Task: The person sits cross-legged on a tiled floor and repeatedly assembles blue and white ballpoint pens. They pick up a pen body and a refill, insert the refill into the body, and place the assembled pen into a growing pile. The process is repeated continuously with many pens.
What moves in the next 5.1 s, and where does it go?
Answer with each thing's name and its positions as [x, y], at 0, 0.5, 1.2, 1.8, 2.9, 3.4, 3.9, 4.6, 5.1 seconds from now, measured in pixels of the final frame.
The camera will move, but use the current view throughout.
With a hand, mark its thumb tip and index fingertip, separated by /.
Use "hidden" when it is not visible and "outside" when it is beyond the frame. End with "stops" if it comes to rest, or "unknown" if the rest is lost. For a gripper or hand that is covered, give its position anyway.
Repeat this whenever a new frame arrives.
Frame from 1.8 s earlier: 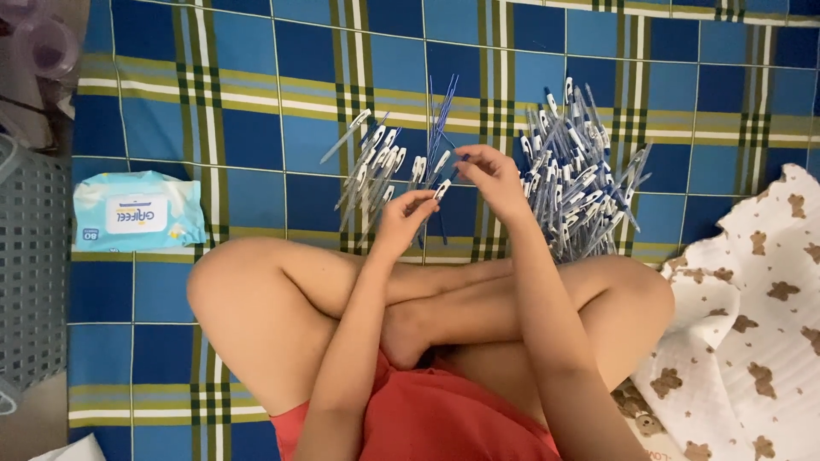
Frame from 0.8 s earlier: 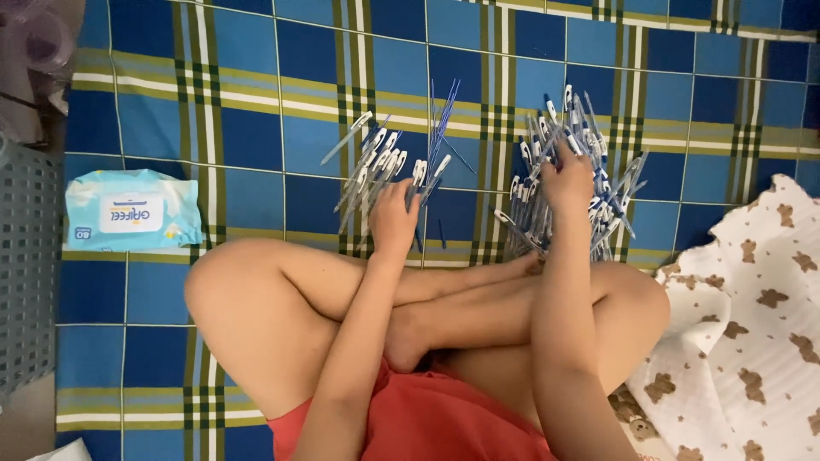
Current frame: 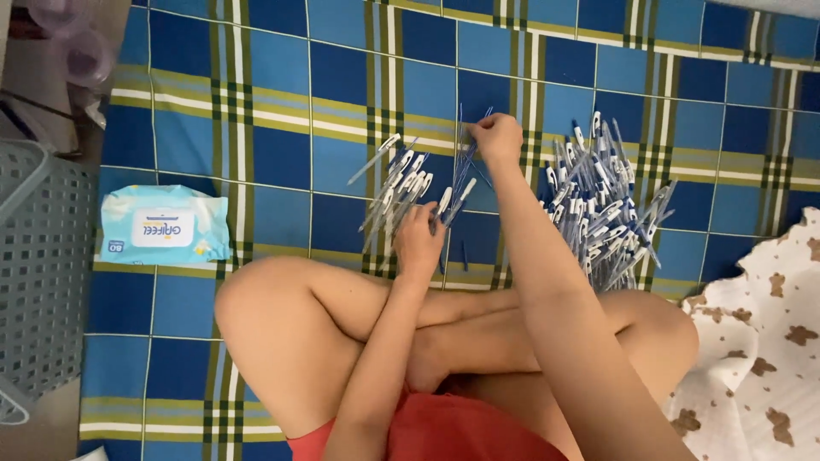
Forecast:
clear pen body with white clip: [442, 205] [445, 208] [448, 211] [449, 210] [447, 214] [458, 224] [460, 226] [482, 233] hidden
thin blue ink refill: [477, 138] [476, 164] [482, 176] [471, 184] hidden hidden hidden hidden hidden
left hand: [435, 219]/[435, 206] [439, 224]/[439, 211] [438, 225]/[440, 213] [438, 224]/[441, 212] [439, 225]/[443, 213] [450, 231]/[454, 221] [452, 232]/[457, 223] [464, 231]/[460, 217] [428, 215]/[423, 197]
right hand: [474, 126]/[477, 126] [482, 156]/[486, 153] [495, 160]/[494, 159] [487, 164]/[485, 165] [458, 245]/[459, 224] [499, 193]/[499, 187] [488, 196]/[489, 201] [482, 205]/[487, 186] [532, 178]/[538, 168]

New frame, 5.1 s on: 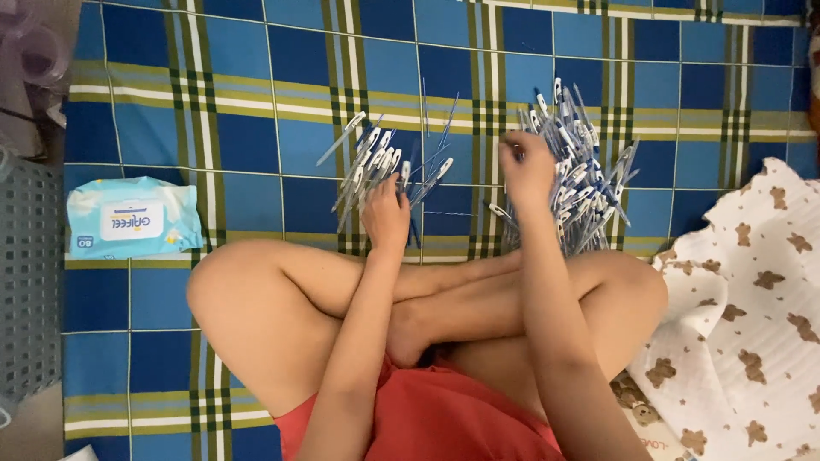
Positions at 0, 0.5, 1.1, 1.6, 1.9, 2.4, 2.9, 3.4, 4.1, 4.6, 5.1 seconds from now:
clear pen body with white clip: [405, 177] [408, 181] [416, 185] [414, 181] [414, 180] [427, 187] [435, 193] [432, 203] hidden hidden hidden
clear pen body with white clip: hidden hidden hidden hidden hidden hidden hidden hidden [387, 196] [405, 186] [408, 192]
thin blue ink refill: hidden hidden hidden hidden hidden hidden hidden hidden hidden [420, 230] [424, 188]
left hand: [401, 192]/[395, 174] [404, 193]/[404, 182] [408, 196]/[412, 186] [408, 196]/[410, 185] [409, 194]/[408, 181] [420, 194]/[423, 183] [426, 201]/[433, 192] [441, 209]/[441, 195] [385, 203]/[379, 197] [404, 191]/[399, 190] [415, 196]/[410, 198]
right hand: [499, 146]/[504, 136] [443, 145]/[450, 156] [451, 147]/[448, 156] [419, 171]/[421, 168] [450, 201]/[446, 197] [467, 172]/[467, 166] [457, 172]/[457, 186] [430, 184]/[430, 175] [463, 185]/[463, 177] [416, 233]/[426, 233] [423, 187]/[427, 187]

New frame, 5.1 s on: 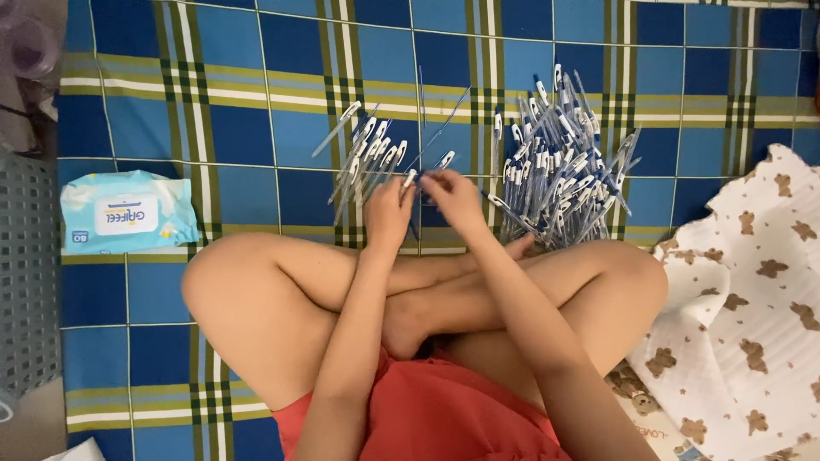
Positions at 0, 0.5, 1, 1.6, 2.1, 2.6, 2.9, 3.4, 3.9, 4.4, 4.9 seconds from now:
clear pen body with white clip: [406, 183] [425, 189] [427, 189] [399, 177] [421, 189] [421, 191] [419, 191] hidden hidden hidden hidden
clear pen body with white clip: hidden hidden hidden hidden hidden hidden hidden hidden [382, 188] [413, 170] [422, 176]
thin blue ink refill: [422, 179] [462, 162] [441, 175] hidden hidden hidden hidden hidden hidden hidden hidden
thin blue ink refill: [422, 96] [422, 96] [422, 96] [422, 96] [422, 96] [422, 96] [422, 96] [422, 96] [426, 97] [447, 145] [460, 142]
left hand: [413, 187]/[408, 190] [424, 190]/[426, 193] [426, 189]/[427, 189] [400, 178]/[399, 167] [421, 194]/[424, 180] [425, 195]/[427, 182] [426, 197]/[418, 169] [382, 195]/[380, 194] [401, 202]/[387, 211] [396, 189]/[400, 181] [398, 191]/[405, 183]
right hand: [421, 178]/[425, 177] [456, 156]/[493, 131] [438, 162]/[452, 144] [414, 221]/[421, 218] [452, 159]/[452, 150] [428, 173]/[435, 175] [424, 186]/[417, 160] [485, 133]/[486, 124] [433, 111]/[436, 99] [445, 152]/[479, 98] [446, 152]/[486, 102]

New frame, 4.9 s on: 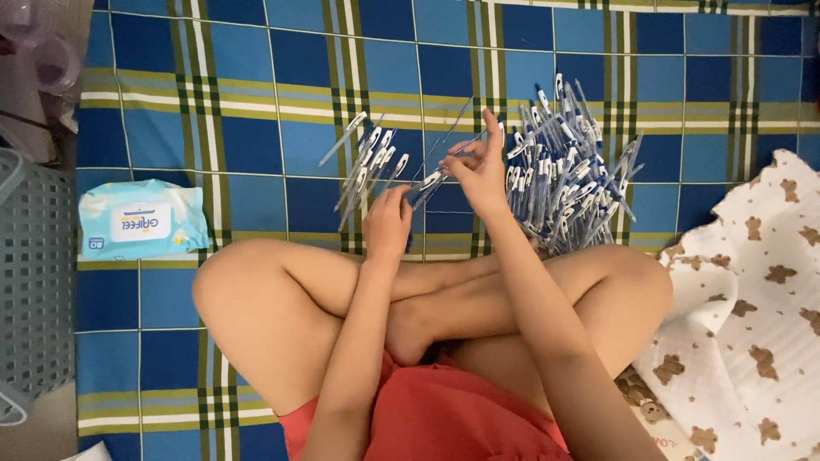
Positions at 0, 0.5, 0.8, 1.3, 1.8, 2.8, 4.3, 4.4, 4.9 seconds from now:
clear pen body with white clip: [425, 183] [422, 184] [422, 180] [408, 175] [420, 183] [445, 187] hidden hidden hidden
left hand: [402, 198]/[408, 190] [399, 198]/[404, 189] [403, 197]/[408, 184] [397, 188]/[396, 182] [401, 192]/[404, 185] [439, 207]/[440, 200] [396, 176]/[397, 174] [398, 178]/[399, 174] [408, 178]/[407, 173]
right hand: [448, 158]/[486, 110] [447, 156]/[466, 118] [444, 157]/[458, 129] [406, 229]/[412, 228] [453, 175]/[449, 168] [444, 184]/[446, 154] [430, 200]/[423, 191] stops

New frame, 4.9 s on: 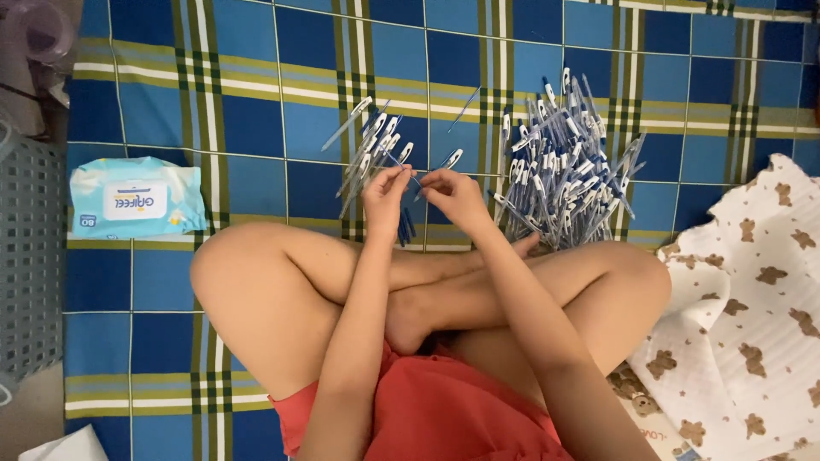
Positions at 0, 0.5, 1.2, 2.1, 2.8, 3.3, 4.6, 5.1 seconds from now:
clear pen body with white clip: [447, 166] [447, 166] [453, 167] [458, 184] [435, 176] [434, 182] [407, 207] [423, 215]
thin blue ink refill: [410, 173] [421, 174] [492, 161] [497, 154] hidden hidden hidden hidden
left hand: [410, 169]/[409, 164] [400, 214]/[385, 214] [425, 185]/[427, 163] [445, 189]/[443, 185] [428, 177]/[433, 175] [423, 173]/[431, 173] [402, 214]/[401, 210] [417, 222]/[418, 217]
right hand: [425, 192]/[418, 182] [420, 183]/[420, 177] [479, 174]/[511, 139] [487, 166]/[528, 130] [455, 171]/[465, 143] [420, 198]/[419, 186] [440, 209]/[435, 185] [451, 175]/[452, 167]

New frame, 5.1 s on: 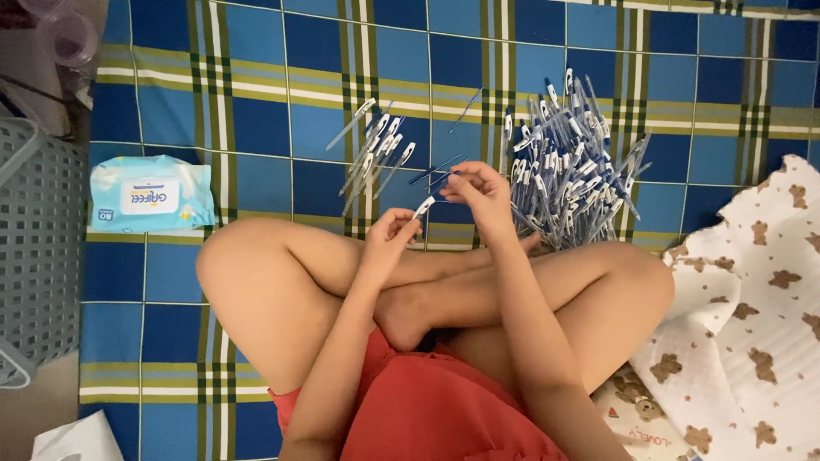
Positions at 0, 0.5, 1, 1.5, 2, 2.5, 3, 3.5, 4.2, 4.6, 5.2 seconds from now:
clear pen body with white clip: [419, 213] [420, 213] [423, 214] [449, 197] [529, 142] hidden hidden hidden hidden hidden hidden
clear pen body with white clip: [400, 164] [400, 164] [400, 164] [400, 164] [400, 164] [400, 164] [400, 164] [410, 153] [422, 166] [422, 170] [421, 189]
left hand: [418, 221]/[418, 217] [417, 222]/[417, 217] [419, 222]/[421, 219] [421, 215]/[424, 213] [398, 168]/[392, 167] [411, 174]/[410, 170] [412, 176]/[414, 174] [407, 155]/[405, 149] [409, 172]/[412, 170] [410, 174]/[414, 171] [419, 187]/[423, 182]
right hand: [449, 175]/[451, 167] [457, 174]/[457, 179] [446, 180]/[450, 189] [442, 193]/[440, 166] [534, 148]/[540, 130] [443, 174]/[446, 177] [447, 162]/[446, 167] [441, 166]/[438, 164] [464, 153]/[460, 158] [461, 156]/[456, 161] [429, 179]/[411, 163]

